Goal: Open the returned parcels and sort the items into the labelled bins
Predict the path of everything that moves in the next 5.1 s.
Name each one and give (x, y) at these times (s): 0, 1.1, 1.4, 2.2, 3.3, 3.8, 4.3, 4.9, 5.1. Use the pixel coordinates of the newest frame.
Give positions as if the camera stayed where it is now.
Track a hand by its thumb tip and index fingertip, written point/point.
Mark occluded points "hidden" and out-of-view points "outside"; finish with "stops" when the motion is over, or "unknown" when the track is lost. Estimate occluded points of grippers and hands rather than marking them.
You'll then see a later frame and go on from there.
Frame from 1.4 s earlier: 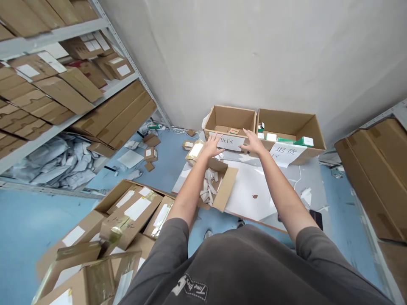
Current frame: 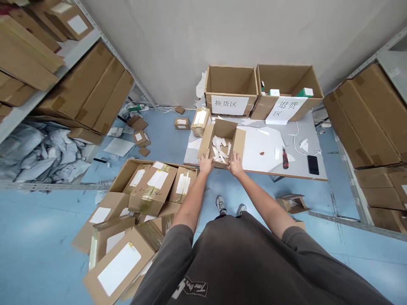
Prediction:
open cardboard box with paper scraps: (221, 144) (307, 153) (347, 193) (343, 236) stops
small taped parcel with white label: (120, 266) (120, 266) (120, 266) (120, 266) (120, 266) (120, 266) (120, 266) (120, 266) (131, 269)
left hand: (213, 164)/(214, 160) (289, 167)/(292, 166) (333, 203)/(334, 203) (364, 228)/(371, 219) (274, 154)/(274, 138) (248, 150)/(248, 133) (205, 157)/(195, 142) (159, 235)/(137, 238) (141, 264)/(112, 277)
right hand: (226, 168)/(228, 165) (305, 183)/(305, 182) (347, 224)/(346, 222) (374, 258)/(391, 254) (295, 168)/(306, 153) (271, 157)/(278, 141) (227, 150)/(225, 133) (182, 201)/(162, 193) (169, 224)/(146, 221)

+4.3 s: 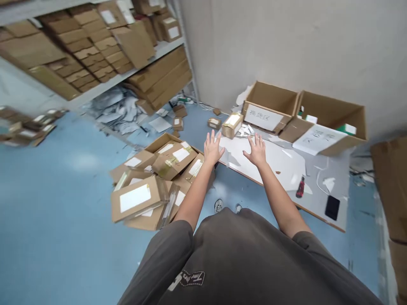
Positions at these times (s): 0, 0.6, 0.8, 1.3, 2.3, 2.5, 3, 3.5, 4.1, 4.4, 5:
small taped parcel with white label: (137, 198) (137, 198) (140, 201) (142, 198) (233, 143) (258, 142) (275, 149) (264, 160) stops
left hand: (222, 148)/(220, 133) (164, 192)/(149, 185) (144, 206)/(123, 203) (147, 212)/(129, 204) (225, 155)/(220, 140) (248, 154)/(246, 140) (264, 158)/(264, 146) (252, 166)/(256, 159) (259, 158)/(263, 152) (257, 159)/(257, 152) (256, 173)/(258, 160)
right hand: (244, 151)/(247, 136) (190, 176)/(180, 162) (174, 189)/(160, 176) (163, 205)/(151, 190) (238, 158)/(239, 142) (261, 159)/(264, 143) (274, 164)/(279, 151) (266, 174)/(268, 163) (257, 175)/(265, 170) (255, 169)/(267, 165) (263, 174)/(267, 160)

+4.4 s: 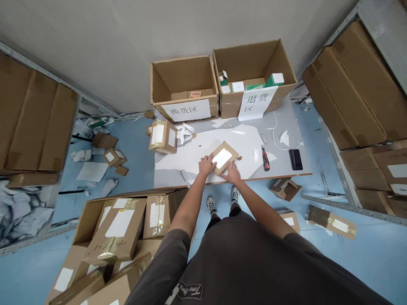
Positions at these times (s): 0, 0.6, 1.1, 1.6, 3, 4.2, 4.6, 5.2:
small taped parcel with white label: (223, 158) (221, 159) (220, 158) (220, 154) (217, 144) (220, 159) (220, 154) (220, 152)
left hand: (215, 162)/(211, 153) (223, 177)/(217, 163) (218, 176)/(217, 163) (215, 172)/(216, 159) (214, 154)/(213, 143) (213, 151)/(211, 143) (217, 160)/(214, 147) (217, 169)/(217, 156)
right hand: (219, 174)/(229, 160) (230, 173)/(226, 155) (230, 172)/(227, 159) (228, 169)/(226, 156) (224, 153)/(223, 141) (226, 150)/(227, 142) unknown

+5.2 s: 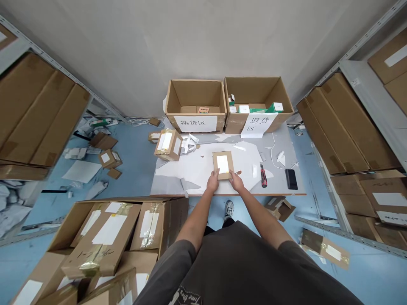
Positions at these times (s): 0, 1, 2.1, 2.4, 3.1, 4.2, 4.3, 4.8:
left hand: (218, 181)/(219, 168) (216, 160)/(211, 151) (218, 168)/(213, 156) (219, 176)/(216, 165) (220, 178)/(215, 166) (218, 177)/(215, 166) (219, 179)/(216, 169) (223, 182)/(220, 169)
right hand: (230, 180)/(229, 170) (228, 161)/(230, 151) (232, 165)/(231, 155) (231, 172)/(230, 162) (224, 177)/(223, 169) (223, 177)/(220, 169) (221, 181)/(218, 171) (232, 181)/(232, 168)

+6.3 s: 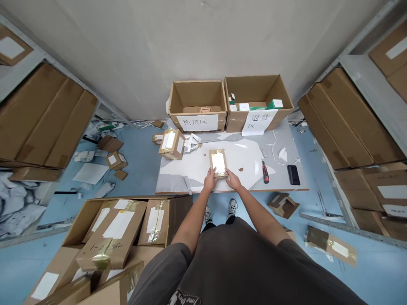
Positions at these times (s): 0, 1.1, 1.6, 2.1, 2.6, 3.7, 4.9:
red and black utility knife: (265, 172) (265, 165) (224, 156) (215, 157) (215, 160) (228, 181) (239, 174)
left hand: (217, 178)/(215, 167) (225, 178)/(218, 170) (219, 170)/(211, 159) (218, 172)/(214, 156) (219, 172)/(215, 157) (217, 172)/(213, 157) (220, 173)/(225, 164)
right hand: (227, 178)/(224, 168) (262, 171)/(263, 167) (225, 161)/(225, 156) (219, 162)/(218, 155) (220, 166)/(218, 157) (232, 188)/(229, 179) (237, 174)/(237, 172)

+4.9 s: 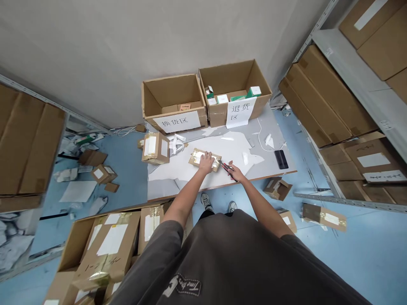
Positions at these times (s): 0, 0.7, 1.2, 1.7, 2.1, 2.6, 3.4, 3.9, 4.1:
small taped parcel with white label: (205, 160) (201, 167) (201, 167) (200, 168) (201, 168) stops
red and black utility knife: (228, 169) (224, 171) (222, 176) (228, 172) (223, 175) (223, 172) (223, 170) stops
right hand: (227, 169)/(226, 166) (224, 171)/(221, 168) (222, 176)/(219, 174) (227, 168)/(226, 169) (224, 177)/(222, 173) (226, 175)/(223, 170) stops

